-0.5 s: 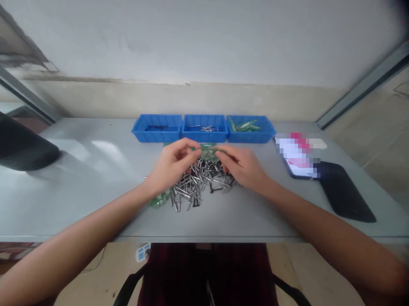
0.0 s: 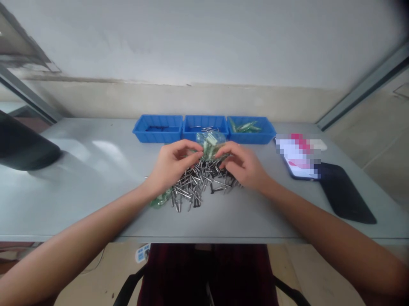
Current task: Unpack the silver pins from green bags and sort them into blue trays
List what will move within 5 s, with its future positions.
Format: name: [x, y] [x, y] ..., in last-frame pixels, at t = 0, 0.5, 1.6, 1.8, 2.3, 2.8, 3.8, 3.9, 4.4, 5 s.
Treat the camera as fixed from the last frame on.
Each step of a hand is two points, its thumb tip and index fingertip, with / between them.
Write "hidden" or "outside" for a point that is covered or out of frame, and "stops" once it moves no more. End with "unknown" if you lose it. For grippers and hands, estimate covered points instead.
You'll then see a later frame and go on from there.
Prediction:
green plastic bag of pins: [210, 144] [221, 128] [242, 127] [246, 126] stops
green plastic bag of pins: hidden hidden [183, 152] [183, 152] [183, 147] [203, 149] [203, 151] [206, 152] [209, 154] [210, 153]
left hand: [203, 154]/[202, 152] [201, 154]/[203, 152] [185, 154]/[182, 149] [186, 155]/[183, 148] [180, 141]/[182, 139] [197, 145]/[192, 147] [197, 147]/[192, 151] [199, 148]/[195, 151] [205, 154]/[201, 158] [204, 155]/[203, 158]
right hand: [227, 164]/[216, 160] [230, 150]/[219, 142] [236, 141]/[229, 131] [230, 148]/[222, 142] [226, 152]/[218, 149] [215, 156]/[218, 147] [213, 163]/[216, 166] [215, 159]/[221, 169] [217, 156]/[223, 164] [217, 156]/[223, 164]

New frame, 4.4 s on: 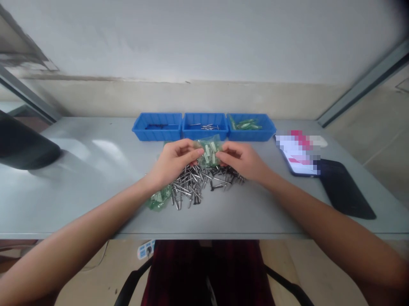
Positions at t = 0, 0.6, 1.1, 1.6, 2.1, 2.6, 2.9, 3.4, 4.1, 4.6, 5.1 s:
left hand: [205, 152]/[201, 156] [204, 153]/[203, 156] [205, 154]/[203, 157] [206, 154]/[203, 155] [203, 149]/[205, 149] [205, 154]/[204, 147] [204, 156]/[203, 147] [206, 156]/[202, 157] [208, 159]/[213, 159] [202, 150]/[200, 151] [204, 152]/[200, 157]
right hand: [217, 154]/[223, 162] [217, 154]/[223, 162] [216, 156]/[223, 164] [216, 155]/[222, 162] [218, 150]/[219, 151] [217, 153]/[218, 151] [217, 154]/[217, 152] [218, 154]/[217, 151] [212, 162]/[210, 159] [218, 153]/[217, 157] [218, 153]/[217, 157]

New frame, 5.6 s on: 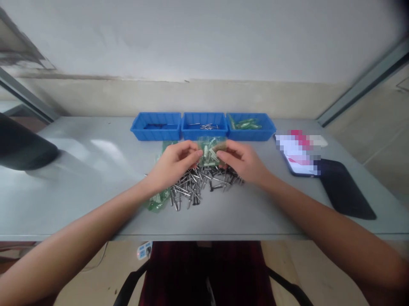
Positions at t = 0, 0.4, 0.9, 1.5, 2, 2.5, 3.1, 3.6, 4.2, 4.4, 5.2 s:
green plastic bag of pins: [211, 151] [211, 151] [210, 153] [218, 156] [208, 153] stops
left hand: [203, 153]/[199, 160] [204, 153]/[200, 160] [205, 156]/[202, 161] [206, 161]/[211, 162] [203, 157]/[203, 140] [203, 154]/[198, 155] [201, 150]/[200, 150] [201, 148]/[202, 149] [202, 154]/[202, 154] stops
right hand: [217, 153]/[216, 157] [217, 153]/[215, 156] [213, 155]/[221, 146] [208, 168]/[209, 163] [211, 159]/[209, 153] [216, 150]/[219, 160] [218, 150]/[210, 150] [219, 151]/[212, 149] [216, 155]/[214, 156] stops

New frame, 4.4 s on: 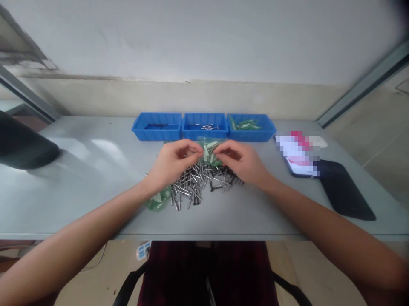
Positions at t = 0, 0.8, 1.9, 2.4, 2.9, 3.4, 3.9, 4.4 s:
left hand: [202, 155]/[203, 155] [203, 156]/[202, 156] [207, 160]/[209, 160] [205, 155]/[201, 138] [205, 155]/[202, 149] [204, 155]/[204, 153] [200, 148]/[198, 159] [200, 149]/[201, 157]
right hand: [217, 156]/[214, 157] [218, 155]/[216, 157] [207, 173]/[205, 163] [214, 158]/[213, 161] [213, 160]/[215, 165] [213, 159]/[214, 164] [214, 158]/[220, 166] [213, 158]/[214, 161]

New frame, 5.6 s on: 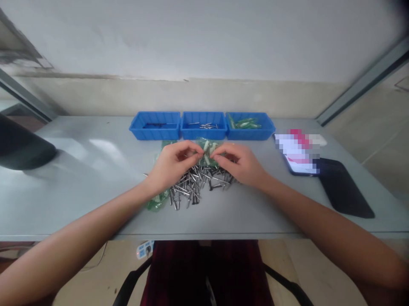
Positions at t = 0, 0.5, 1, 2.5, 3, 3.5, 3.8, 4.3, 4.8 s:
green plastic bag of pins: [207, 151] [241, 115] [247, 122] stops
left hand: [202, 156]/[202, 156] [201, 156]/[206, 154] [201, 165]/[206, 162] [198, 161]/[195, 163] [203, 158]/[203, 160] [203, 159]/[199, 162] [203, 158]/[199, 162] [203, 158]/[196, 163] [207, 165]/[206, 163]
right hand: [215, 158]/[212, 162] [247, 124]/[242, 114] [219, 160]/[215, 156] [214, 171]/[213, 173] [214, 162]/[215, 162] [216, 159]/[214, 161] [216, 161]/[213, 163] [214, 163]/[214, 165] [213, 165]/[212, 166]

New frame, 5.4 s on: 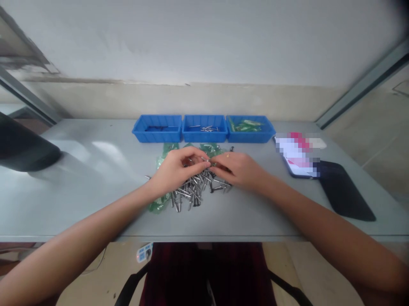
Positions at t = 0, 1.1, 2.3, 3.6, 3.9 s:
silver pin: [210, 162] [208, 162] [210, 152] stops
left hand: [209, 163]/[207, 162] [210, 165]/[207, 166] [202, 152]/[200, 158] stops
right hand: [212, 168]/[212, 167] [216, 167]/[206, 161] [220, 157]/[216, 158] stops

